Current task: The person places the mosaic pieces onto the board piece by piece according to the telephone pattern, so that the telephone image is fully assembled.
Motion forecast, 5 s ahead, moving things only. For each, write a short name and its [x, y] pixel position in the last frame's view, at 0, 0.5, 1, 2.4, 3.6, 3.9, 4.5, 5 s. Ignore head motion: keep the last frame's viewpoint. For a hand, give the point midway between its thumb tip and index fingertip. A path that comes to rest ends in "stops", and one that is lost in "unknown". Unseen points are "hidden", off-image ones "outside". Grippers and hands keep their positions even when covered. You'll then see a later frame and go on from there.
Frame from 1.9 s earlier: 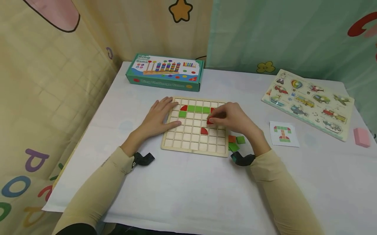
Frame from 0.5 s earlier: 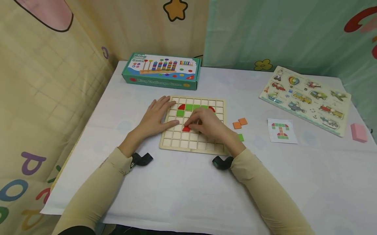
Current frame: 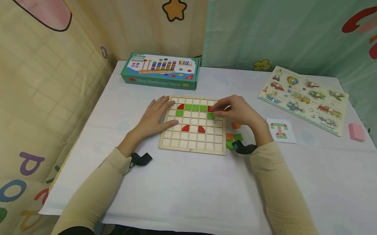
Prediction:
orange square tile: [242, 121] [242, 121] [242, 120] [184, 133] stops
right hand: [213, 113] [237, 118] [240, 121] [181, 131] [182, 133] [207, 125] [231, 123] [232, 125]

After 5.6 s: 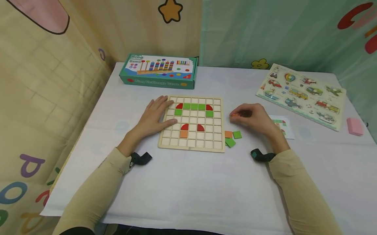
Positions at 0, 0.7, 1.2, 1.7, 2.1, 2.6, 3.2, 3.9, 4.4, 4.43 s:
orange square tile: [234, 117] [209, 127] [201, 134] stops
orange square tile: [229, 134] [229, 134] [229, 134] [229, 134] [229, 134] [227, 133] [228, 134] [227, 131] [218, 128] [217, 128]
right hand: [230, 117] [209, 123] [201, 133] [200, 138] [219, 123] [225, 130] [226, 134] [224, 132] [216, 124] [216, 124]

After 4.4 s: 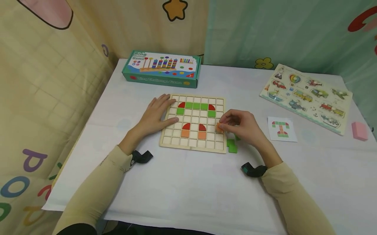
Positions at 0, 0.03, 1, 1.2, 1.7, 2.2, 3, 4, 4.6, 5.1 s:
orange square tile: [220, 129] [219, 128] [193, 134] stops
green square tile: [240, 136] [240, 136] [240, 136] [240, 136] [240, 136] [240, 135] [241, 134] [221, 121] [196, 126] [195, 127]
right hand: [219, 125] [218, 125] [191, 133] [196, 127] [197, 129] [210, 129] [235, 135] [221, 120] [195, 124] [193, 125]

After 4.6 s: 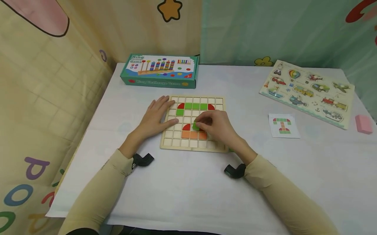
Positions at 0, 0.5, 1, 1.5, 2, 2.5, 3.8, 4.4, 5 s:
green square tile: [234, 148] [234, 148] [234, 148] [234, 148] [234, 148] [234, 148] [230, 133] [223, 118] [207, 116]
right hand: [194, 124] [192, 125] [192, 127] [192, 128] [205, 117] [231, 124] [230, 133] [223, 121] [205, 118]

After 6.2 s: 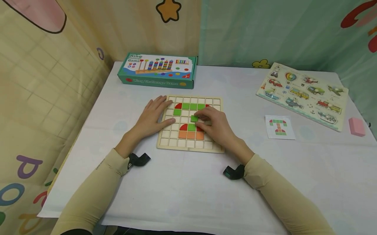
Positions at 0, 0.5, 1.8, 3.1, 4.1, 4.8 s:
green square tile: [229, 137] [229, 137] [229, 137] [226, 125] [193, 113] [191, 113]
right hand: [193, 121] [191, 124] [205, 120] [226, 124] [192, 112] [190, 117]

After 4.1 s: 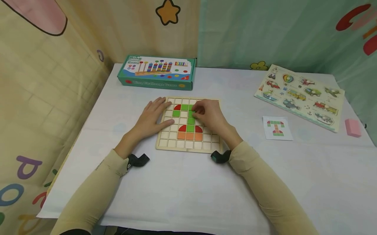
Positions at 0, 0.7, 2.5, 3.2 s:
right hand: [191, 113] [189, 118] [206, 108] [186, 112]

